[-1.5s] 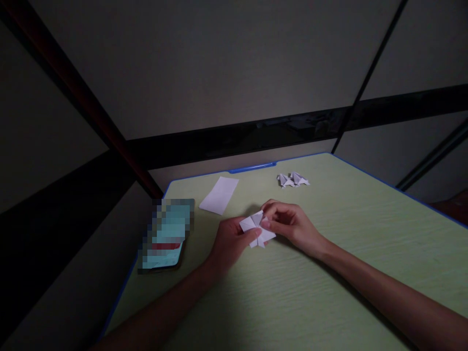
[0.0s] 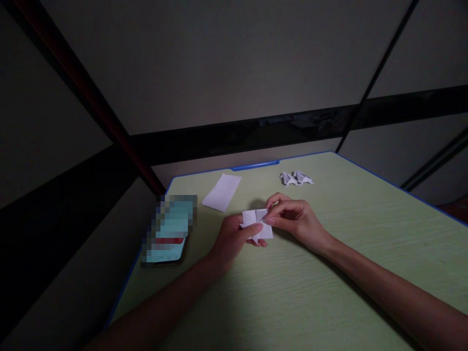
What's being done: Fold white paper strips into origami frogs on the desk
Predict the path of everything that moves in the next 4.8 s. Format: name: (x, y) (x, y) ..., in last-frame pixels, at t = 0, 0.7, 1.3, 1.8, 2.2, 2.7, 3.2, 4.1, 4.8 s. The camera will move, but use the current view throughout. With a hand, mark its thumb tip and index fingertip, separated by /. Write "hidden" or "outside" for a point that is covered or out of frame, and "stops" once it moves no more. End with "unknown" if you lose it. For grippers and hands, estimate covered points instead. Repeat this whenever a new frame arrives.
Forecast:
left hand: (264, 226)/(266, 226) (265, 231)/(266, 234) (263, 221)/(266, 226) (264, 224)/(266, 224) (264, 226)/(266, 226) (260, 217)/(266, 226) (261, 219)/(264, 232) (263, 222)/(265, 233) (264, 223)/(270, 229)

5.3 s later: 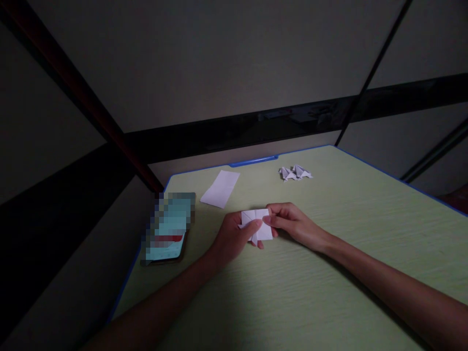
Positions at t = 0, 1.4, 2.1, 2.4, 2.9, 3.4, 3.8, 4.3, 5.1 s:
left hand: (264, 220)/(271, 227) (259, 218)/(263, 225) (262, 223)/(265, 227) (265, 231)/(266, 235) (264, 229)/(265, 235) (265, 226)/(267, 234) (265, 223)/(267, 237) stops
right hand: (261, 221)/(274, 229) (274, 217)/(273, 223) (270, 217)/(266, 213) (272, 226)/(270, 224) (270, 224)/(269, 225) (265, 216)/(266, 219) stops

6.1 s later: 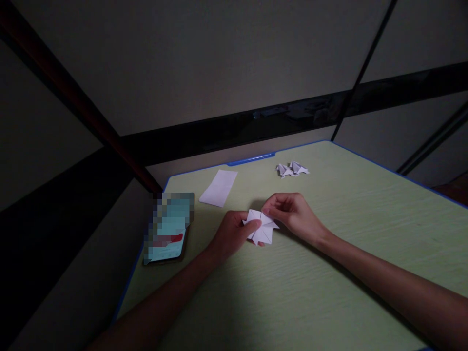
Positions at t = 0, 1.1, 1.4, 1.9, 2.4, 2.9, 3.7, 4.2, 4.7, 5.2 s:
partly folded white paper frog: (261, 227) (259, 230) (259, 227) (258, 222) (257, 225) (258, 224) (262, 225) (254, 210) (259, 226) (261, 228)
left hand: (264, 222)/(267, 231) (264, 224)/(264, 234) (265, 221)/(266, 230) (263, 220)/(263, 229) (260, 224)/(262, 229) (259, 222)/(260, 229) (264, 224)/(264, 229) (255, 212)/(254, 215) (241, 228)/(260, 228) (250, 231)/(262, 232)
right hand: (263, 211)/(264, 215) (259, 219)/(269, 226) (261, 214)/(267, 222) (258, 219)/(271, 226) (261, 214)/(272, 230) (262, 213)/(273, 229) (263, 218)/(276, 232) (260, 213)/(264, 214) (279, 225)/(262, 229) (272, 239)/(263, 237)

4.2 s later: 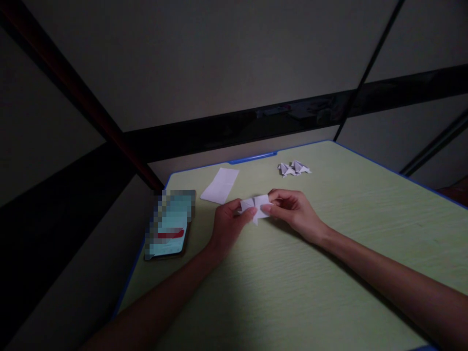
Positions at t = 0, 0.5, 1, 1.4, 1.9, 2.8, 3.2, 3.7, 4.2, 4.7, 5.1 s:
partly folded white paper frog: (255, 208) (260, 224) (262, 226) (260, 220) (261, 222) (259, 221) (264, 220) stops
left hand: (256, 209)/(255, 212) (242, 226)/(261, 225) (251, 228)/(263, 230) (253, 226)/(263, 233) (250, 225)/(261, 234) (246, 231)/(266, 231) (252, 230)/(262, 238) (251, 231)/(262, 238) (256, 230)/(264, 238) (252, 231)/(264, 236) (247, 231)/(264, 235)
right hand: (261, 210)/(266, 212) (280, 223)/(263, 227) (273, 236)/(264, 234) (267, 226)/(264, 232) (263, 220)/(262, 226) (262, 219)/(262, 225) (270, 218)/(271, 221) (268, 221)/(271, 223) stops

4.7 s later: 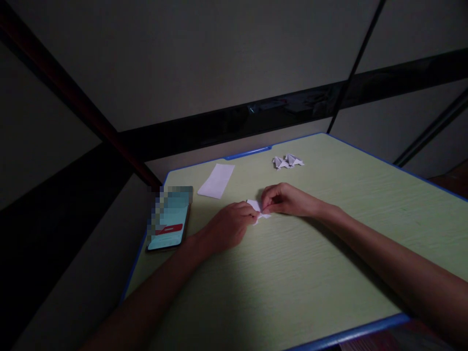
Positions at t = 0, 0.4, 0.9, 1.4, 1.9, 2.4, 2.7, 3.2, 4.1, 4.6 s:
left hand: (246, 222)/(258, 226) (242, 222)/(258, 225) (240, 221)/(259, 226) (241, 222)/(260, 225) (241, 223)/(262, 223) (240, 221)/(260, 223) (241, 221)/(259, 226) (243, 222)/(254, 228) (252, 216)/(249, 195) (255, 206)/(254, 206)
right hand: (262, 213)/(265, 215) (262, 214)/(265, 216) (260, 214)/(264, 215) (260, 216)/(264, 216) (260, 216)/(264, 216) (261, 215)/(264, 215) (261, 214)/(264, 215) (259, 214)/(257, 203) (256, 219)/(256, 204) (252, 208)/(260, 203)

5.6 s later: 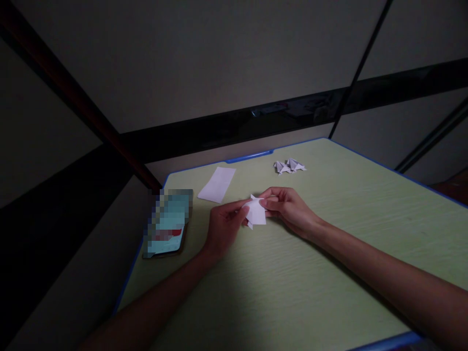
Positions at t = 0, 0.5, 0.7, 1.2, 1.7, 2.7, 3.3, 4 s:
left hand: (250, 209)/(253, 202) (248, 210)/(252, 202) (249, 211)/(253, 204) (246, 211)/(251, 208) (246, 211)/(250, 209) (247, 209)/(251, 209) (246, 214)/(257, 216) (251, 214)/(259, 216)
right hand: (258, 202)/(259, 203) (258, 205)/(260, 202) (259, 203)/(261, 202) (259, 204)/(260, 204) (260, 201)/(260, 202) (260, 203)/(268, 198) (258, 203)/(267, 199) (262, 199)/(275, 195)

